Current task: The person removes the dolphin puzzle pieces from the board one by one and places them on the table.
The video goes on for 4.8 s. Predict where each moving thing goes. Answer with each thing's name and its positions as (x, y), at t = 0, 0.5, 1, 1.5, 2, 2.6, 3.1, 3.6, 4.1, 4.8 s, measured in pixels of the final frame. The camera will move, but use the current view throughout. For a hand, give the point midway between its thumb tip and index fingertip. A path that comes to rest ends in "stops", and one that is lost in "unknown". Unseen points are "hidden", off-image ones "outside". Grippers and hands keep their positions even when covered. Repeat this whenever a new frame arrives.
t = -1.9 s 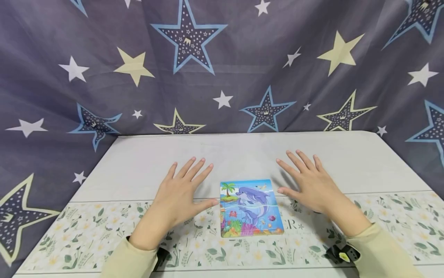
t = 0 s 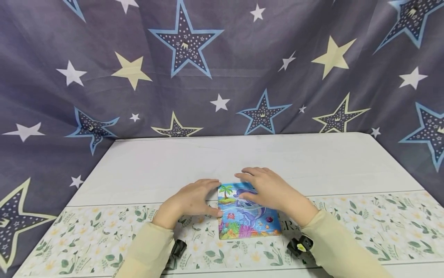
palm tree puzzle piece: (227, 193) (227, 193) (226, 193) (225, 193) (226, 193) (226, 192) (228, 191) (232, 186) (245, 173) (263, 161)
right hand: (233, 186) (227, 188) (224, 193) (224, 193) (223, 193) (223, 192) (225, 187) (229, 180) (240, 167) (260, 154)

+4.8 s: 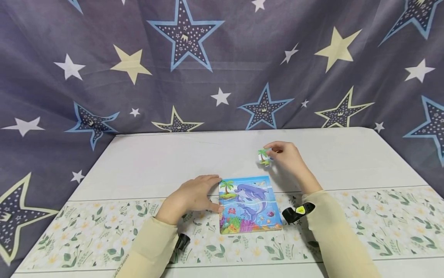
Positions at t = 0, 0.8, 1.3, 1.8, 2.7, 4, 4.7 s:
palm tree puzzle piece: (264, 157) (276, 157) (278, 158) (278, 160) hidden (278, 159) (278, 159)
right hand: (261, 149) (274, 152) (275, 155) (277, 154) (259, 153) (235, 184) (235, 187)

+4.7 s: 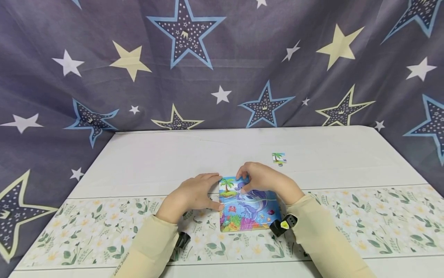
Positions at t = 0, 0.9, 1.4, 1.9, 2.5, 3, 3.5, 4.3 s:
dolphin head puzzle piece: (242, 185) (242, 184) (242, 184) (242, 184) (244, 182) (244, 182) (249, 175) (270, 156)
right hand: (235, 186) (234, 186) (234, 186) (233, 184) (235, 183) (242, 182) (246, 173) (267, 152)

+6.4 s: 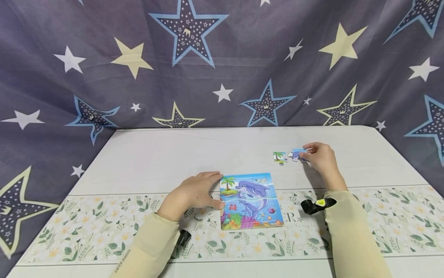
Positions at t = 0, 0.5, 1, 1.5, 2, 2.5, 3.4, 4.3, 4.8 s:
right hand: (297, 151) (298, 153) (298, 153) (290, 148) (271, 151) (259, 165) (253, 183) stops

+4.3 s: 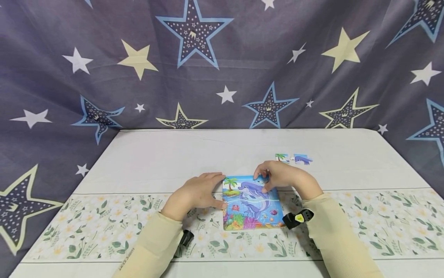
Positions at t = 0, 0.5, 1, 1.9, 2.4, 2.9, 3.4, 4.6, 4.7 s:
dolphin back and sky puzzle piece: (263, 184) (263, 184) (264, 183) (263, 183) (263, 183) (262, 183) (262, 183) (288, 162) (292, 161)
right hand: (254, 185) (255, 185) (256, 186) (256, 185) (256, 184) (256, 183) (255, 179) (282, 156) (285, 154)

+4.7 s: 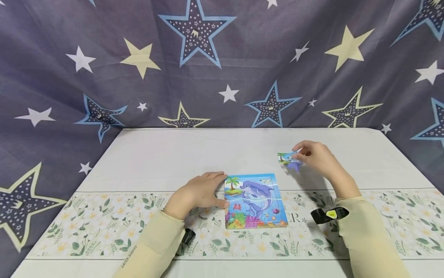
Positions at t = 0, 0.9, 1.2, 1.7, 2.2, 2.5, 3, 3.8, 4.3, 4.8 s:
dolphin back and sky puzzle piece: (294, 160) (317, 155) (320, 158) stops
right hand: (288, 153) (313, 147) (317, 149) (320, 151) (320, 151) (320, 151) (310, 146) (276, 152) (261, 162) (249, 173)

